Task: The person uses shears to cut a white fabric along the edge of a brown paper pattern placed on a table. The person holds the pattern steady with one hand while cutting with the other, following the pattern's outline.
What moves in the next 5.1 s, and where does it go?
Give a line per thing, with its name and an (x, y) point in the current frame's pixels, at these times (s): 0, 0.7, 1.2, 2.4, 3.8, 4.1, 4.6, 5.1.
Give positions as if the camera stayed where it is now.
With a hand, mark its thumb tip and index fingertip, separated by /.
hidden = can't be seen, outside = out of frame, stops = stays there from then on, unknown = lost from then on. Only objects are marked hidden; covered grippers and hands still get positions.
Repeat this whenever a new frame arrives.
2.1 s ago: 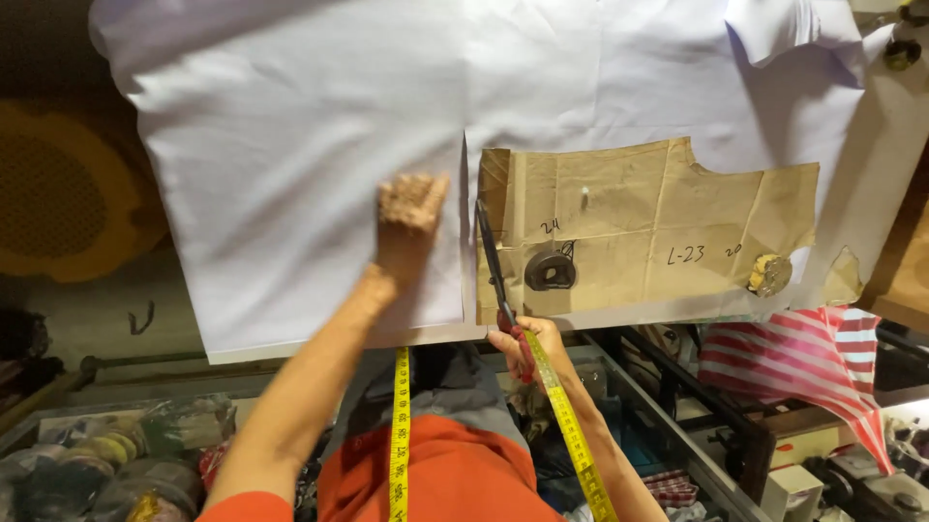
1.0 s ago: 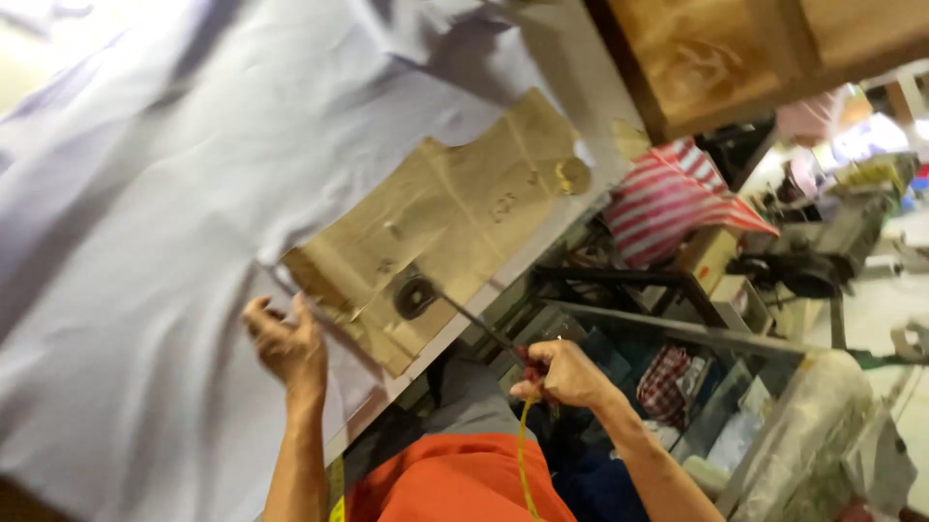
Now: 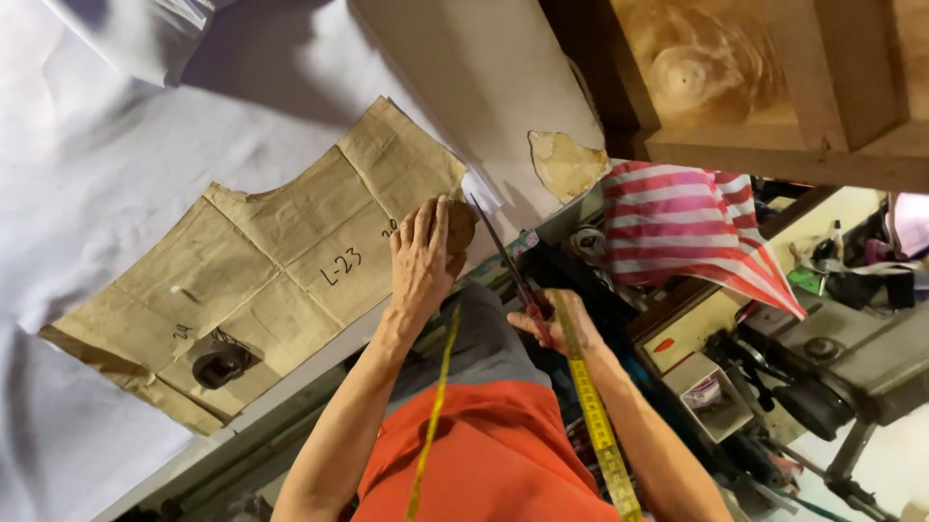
red-handled shears: (515, 276) (514, 248) (513, 248) (514, 259) (500, 249) (496, 244) (489, 235) (485, 236)
round golden pattern weight: (457, 225) (438, 232) (407, 240) (389, 239) stops
left hand: (461, 256)/(443, 200) (454, 256)/(428, 205) (431, 228)/(414, 203) (447, 202)/(456, 156) (438, 167)/(463, 154) (434, 159)/(457, 141) (423, 146)/(439, 122) (431, 143)/(437, 131)
right hand: (508, 318)/(538, 324) (518, 291)/(546, 292) (516, 287)/(550, 290) (519, 302)/(548, 306) (501, 294)/(536, 295) (491, 285)/(525, 290) (481, 276)/(522, 279) (480, 277)/(501, 284)

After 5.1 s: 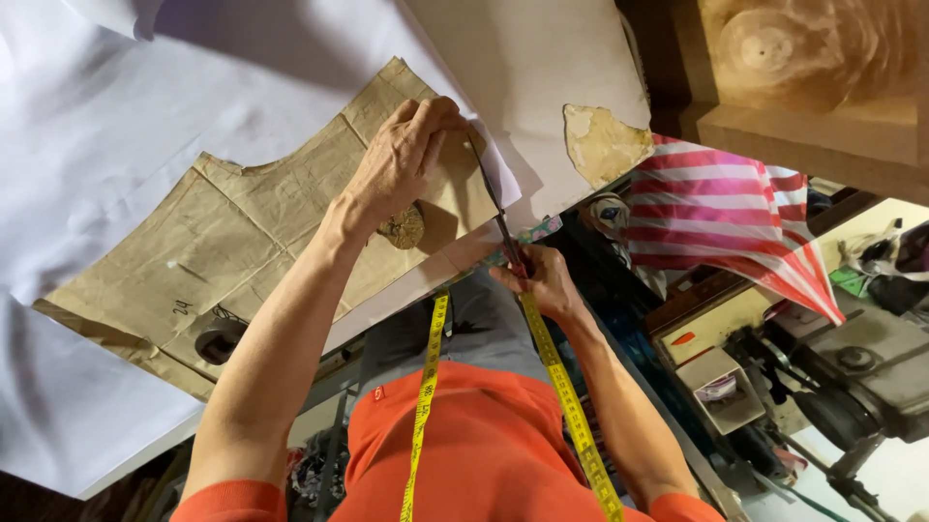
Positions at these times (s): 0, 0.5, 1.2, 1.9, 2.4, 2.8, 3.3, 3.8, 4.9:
red-handled shears: (502, 225) (488, 223) (467, 234) (439, 234) (431, 222) (433, 218) (547, 249) (558, 199) (566, 195)
left hand: (448, 129)/(456, 115) (461, 143)/(478, 137) (464, 144)/(478, 140) (473, 157)/(488, 147) (465, 161)/(477, 146) (460, 158)/(480, 145) (460, 185)/(480, 144) (458, 165)/(404, 83) (460, 173)/(401, 84)
right hand: (493, 270)/(516, 278) (468, 273)/(490, 287) (432, 261)/(453, 289) (403, 246)/(417, 279) (391, 236)/(388, 271) (393, 235)/(388, 268) (521, 292)/(550, 319) (549, 252)/(571, 262) (572, 250)/(599, 250)

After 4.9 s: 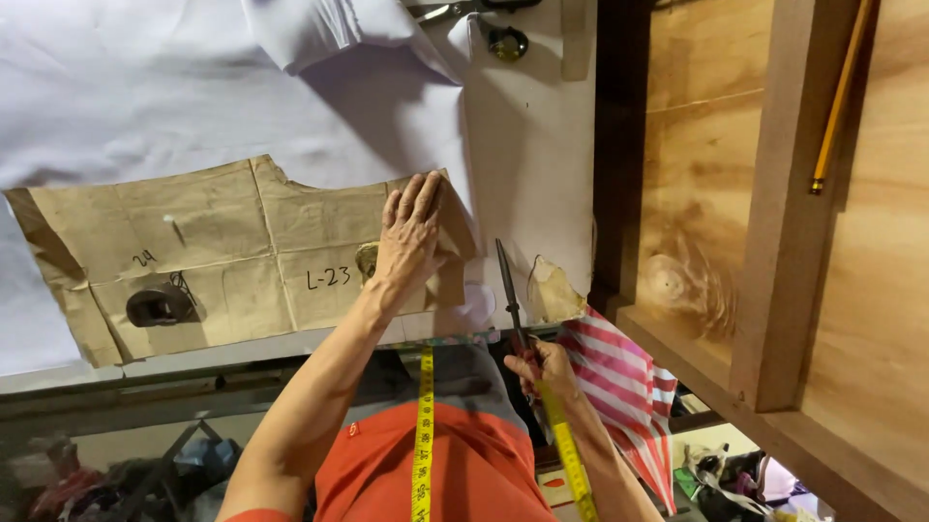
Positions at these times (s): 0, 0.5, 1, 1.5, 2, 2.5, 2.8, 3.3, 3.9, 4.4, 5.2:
red-handled shears: (515, 316) (507, 317) (508, 309) (502, 306) (500, 306) (496, 293) (495, 291) (491, 282) (484, 270) (481, 262) (480, 257)
left hand: (449, 263)/(442, 187) (459, 249)/(447, 185) (462, 247)/(447, 186) (460, 242)/(443, 183) (461, 241)/(441, 182) (444, 226)/(442, 181) (442, 235)/(442, 187) (432, 233)/(440, 189) (431, 233)/(436, 196) (428, 222)/(430, 195) (421, 222)/(431, 197)
right hand: (504, 360)/(523, 369) (498, 362)/(518, 369) (500, 353)/(522, 356) (492, 347)/(515, 357) (491, 347)/(512, 358) (487, 338)/(506, 347) (486, 330)/(510, 339) (479, 326)/(504, 336) (474, 317)/(496, 324) (463, 307)/(489, 317) (460, 293)/(484, 304)

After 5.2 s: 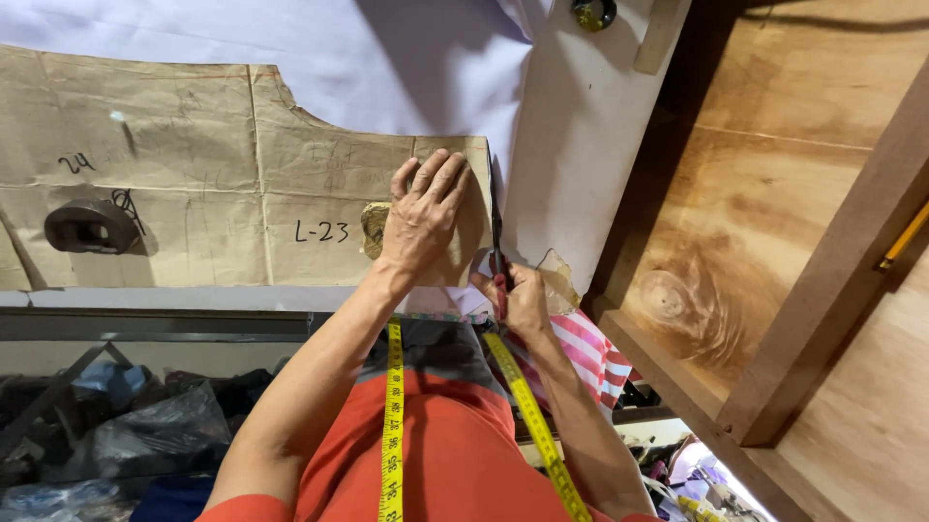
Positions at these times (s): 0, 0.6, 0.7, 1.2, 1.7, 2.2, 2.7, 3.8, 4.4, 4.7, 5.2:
red-handled shears: (498, 244) (497, 222) (498, 221) (494, 208) (529, 182) (555, 141) (559, 124) (550, 126) (532, 128) (518, 135) (508, 136)
left hand: (449, 195)/(469, 170) (446, 197)/(467, 167) (450, 207)/(466, 164) (446, 198)/(465, 170) (450, 199)/(468, 168) (450, 202)/(467, 173) (456, 204)/(466, 176) (452, 193)/(454, 172) (438, 184)/(428, 154) (431, 184)/(423, 157) (402, 184)/(392, 149)
right hand: (469, 278)/(492, 294) (472, 261)/(490, 277) (470, 261)/(485, 278) (468, 245)/(487, 264) (537, 241)/(552, 237) (598, 186)/(623, 166) (614, 164)/(648, 134) (595, 167)/(621, 137) (574, 165)/(605, 139) (550, 179)/(581, 149) (537, 178)/(569, 154)

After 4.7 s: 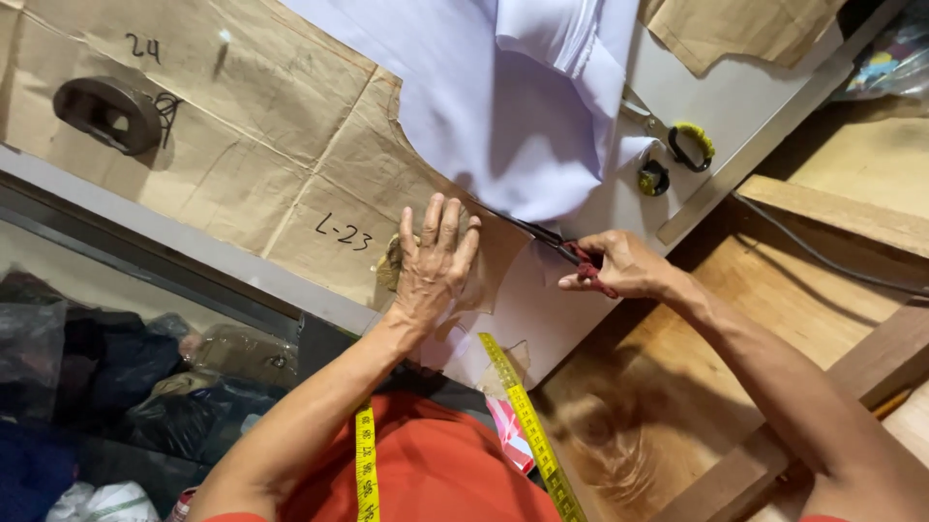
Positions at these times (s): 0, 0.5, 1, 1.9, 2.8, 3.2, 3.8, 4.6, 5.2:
red-handled shears: (552, 241) (544, 237) (537, 235) (517, 226) (486, 210) (480, 207) (467, 201) (447, 205) (430, 213)
left hand: (463, 244)/(471, 219) (438, 231)/(450, 200) (420, 217)/(432, 188) (399, 201)/(417, 172) (378, 175)/(397, 161) (360, 153)/(382, 136) (374, 137)/(378, 123) (366, 106)/(381, 104) (373, 120)/(394, 101)
right hand: (561, 289)/(597, 280) (550, 283)/(585, 278) (543, 278)/(577, 276) (517, 272)/(549, 271) (490, 261)/(529, 261) (486, 263)/(523, 264) (468, 257)/(507, 259) (443, 258)/(479, 272) (404, 270)/(438, 290)

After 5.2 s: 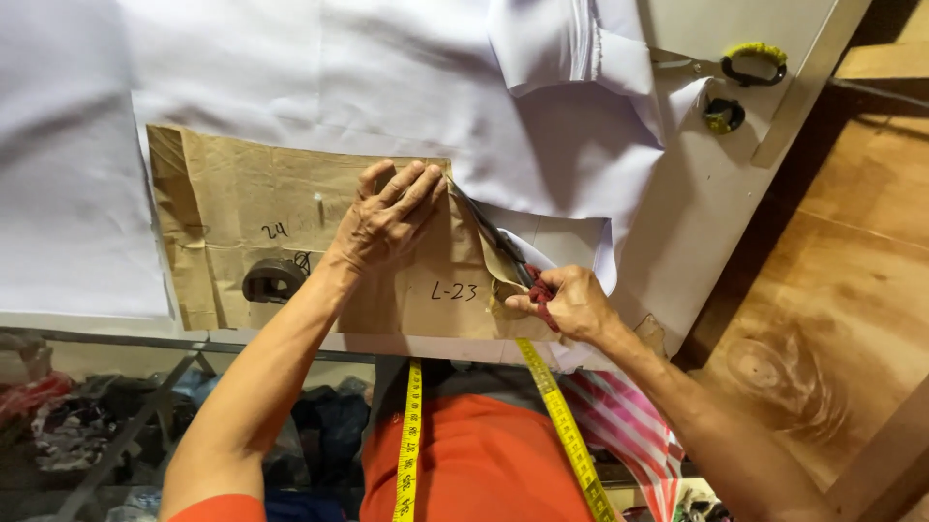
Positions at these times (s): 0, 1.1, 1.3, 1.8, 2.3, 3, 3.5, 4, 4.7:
red-handled shears: (508, 254) (473, 260) (470, 259) (460, 257) (454, 252) (453, 248) (450, 243) (448, 222) (467, 223)
left hand: (433, 206)/(443, 186) (428, 203)/(448, 183) (429, 203)/(447, 183) (424, 202)/(447, 182) (423, 206)/(445, 181) (419, 195)/(444, 172) stops
right hand: (506, 310)/(541, 315) (459, 310)/(486, 329) (448, 308)/(480, 331) (435, 302)/(459, 321) (424, 293)/(452, 316) (422, 287)/(450, 314) (417, 282)/(442, 307) (417, 263)/(444, 292) (451, 269)/(474, 285)

